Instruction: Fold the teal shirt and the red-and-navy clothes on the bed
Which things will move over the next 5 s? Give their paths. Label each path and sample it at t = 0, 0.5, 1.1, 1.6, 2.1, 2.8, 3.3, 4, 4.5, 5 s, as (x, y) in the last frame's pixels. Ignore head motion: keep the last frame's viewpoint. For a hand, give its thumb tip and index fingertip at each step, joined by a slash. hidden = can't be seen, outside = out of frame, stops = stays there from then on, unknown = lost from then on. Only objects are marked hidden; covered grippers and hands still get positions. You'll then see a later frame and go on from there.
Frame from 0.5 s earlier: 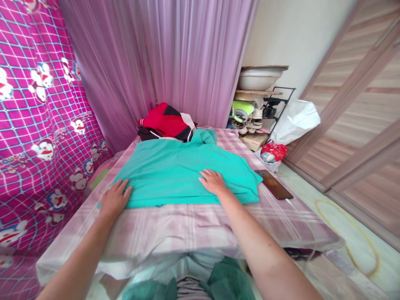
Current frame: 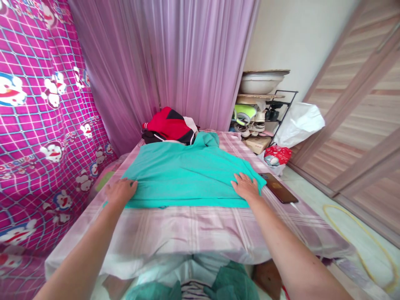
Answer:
left hand: (138, 182)/(135, 182) (187, 172)/(185, 167) (176, 168)/(173, 162) (164, 163)/(158, 158) (157, 158)/(150, 155) (190, 172)/(187, 166) (189, 171)/(187, 166) (189, 172)/(187, 167) (190, 172)/(188, 166) (187, 169)/(187, 165)
right hand: (233, 181)/(234, 174) (189, 169)/(187, 166) (207, 159)/(203, 160) (204, 162)/(202, 164) (203, 162)/(200, 164) (200, 164)/(199, 161) (216, 160)/(219, 157) (218, 150)/(220, 151) (212, 153)/(212, 149) (199, 171)/(199, 166)

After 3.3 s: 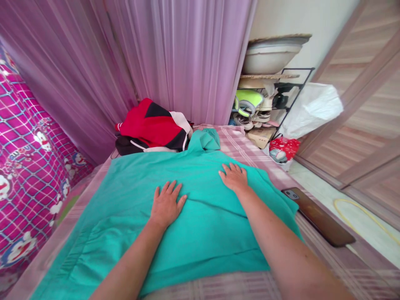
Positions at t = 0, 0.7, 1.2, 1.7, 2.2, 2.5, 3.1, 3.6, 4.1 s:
teal shirt: (179, 203) (179, 203) (179, 203) (179, 203) (186, 200) (186, 199) (181, 201) (181, 200) (178, 202)
left hand: (184, 196)/(181, 184) (185, 196)/(181, 185) (186, 196)/(182, 185) (181, 194)/(181, 184) (109, 213)/(116, 206) (109, 219)/(113, 214) (88, 228)/(97, 232) (116, 235)/(117, 225) (96, 240)/(109, 231)
right hand: (219, 171)/(222, 164) (220, 154)/(223, 154) (213, 162)/(213, 154) (199, 194)/(197, 185) (203, 197)/(200, 192) (208, 195)/(204, 192) (201, 203)/(203, 205) (205, 199)/(208, 201) (205, 200)/(208, 201)

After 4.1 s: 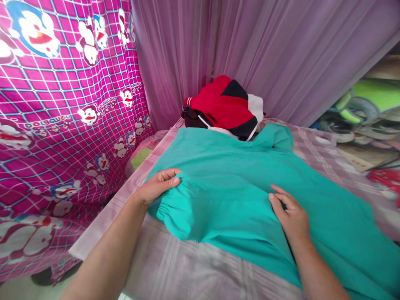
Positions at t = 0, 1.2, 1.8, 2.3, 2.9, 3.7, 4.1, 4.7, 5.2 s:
left hand: (181, 181)/(184, 180) (181, 174)/(183, 169) (192, 184)/(197, 175) (201, 194)/(203, 187) (199, 189)/(201, 193) (201, 189)/(203, 192) (198, 187)/(199, 195) (203, 191)/(201, 186) (202, 188)/(198, 192)
right hand: (270, 196)/(268, 199) (257, 191)/(252, 186) (206, 181)/(208, 190) (207, 181)/(209, 192) (207, 190)/(204, 184) (209, 186)/(203, 186) (208, 184)/(205, 187) (205, 184)/(203, 189) (204, 186)/(203, 193)

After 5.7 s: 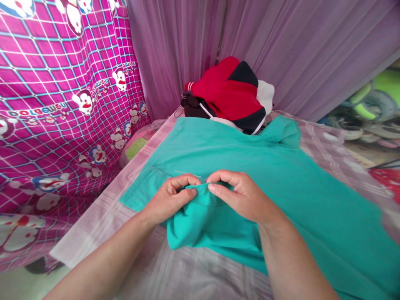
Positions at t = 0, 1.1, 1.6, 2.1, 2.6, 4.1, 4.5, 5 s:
teal shirt: (254, 182) (252, 182) (246, 186) (246, 186) (246, 186) (246, 186) (251, 190) (254, 190)
left hand: (201, 192)/(201, 193) (153, 170)/(160, 158) (170, 169)/(173, 161) (189, 183)/(189, 167) (190, 182)/(190, 167) (262, 262)/(265, 249) (262, 247)/(253, 242) (256, 228)/(244, 228)
right hand: (209, 186)/(206, 192) (219, 181)/(214, 175) (211, 182)/(208, 169) (199, 194)/(200, 176) (286, 236)/(274, 213) (301, 278)/(291, 265) (301, 267)/(287, 262) (309, 262)/(291, 250)

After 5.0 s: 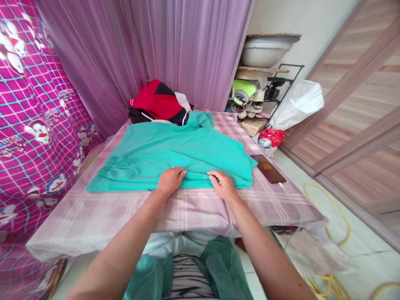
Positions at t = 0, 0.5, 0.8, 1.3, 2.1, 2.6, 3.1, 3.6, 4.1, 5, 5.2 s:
left hand: (185, 171)/(183, 177) (185, 168)/(183, 173) (185, 167)/(183, 174) (182, 175)/(178, 185) (157, 169)/(152, 160) stops
right hand: (210, 175)/(205, 176) (214, 172)/(213, 176) (214, 172)/(213, 175) (218, 171)/(215, 177) (192, 170)/(192, 162) (211, 171)/(211, 164) (172, 164)/(173, 154) (198, 166)/(197, 159) (221, 162)/(221, 158) stops

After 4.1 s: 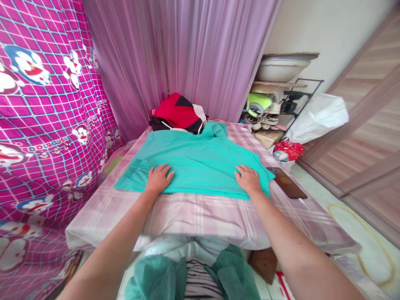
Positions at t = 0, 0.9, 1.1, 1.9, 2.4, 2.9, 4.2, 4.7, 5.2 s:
left hand: (173, 172)/(172, 167) (171, 173)/(172, 169) (171, 173)/(171, 169) (171, 173)/(171, 168) (171, 173)/(171, 168) (171, 173)/(171, 168) (172, 168)/(172, 166) (178, 162)/(178, 156) (171, 150)/(168, 147)
right hand: (237, 172)/(236, 167) (237, 172)/(236, 167) (237, 172)/(235, 167) (237, 171)/(236, 166) (237, 172)/(235, 167) (237, 172)/(235, 167) (182, 154)/(179, 155) (198, 150)/(196, 148) (198, 149)/(195, 148)

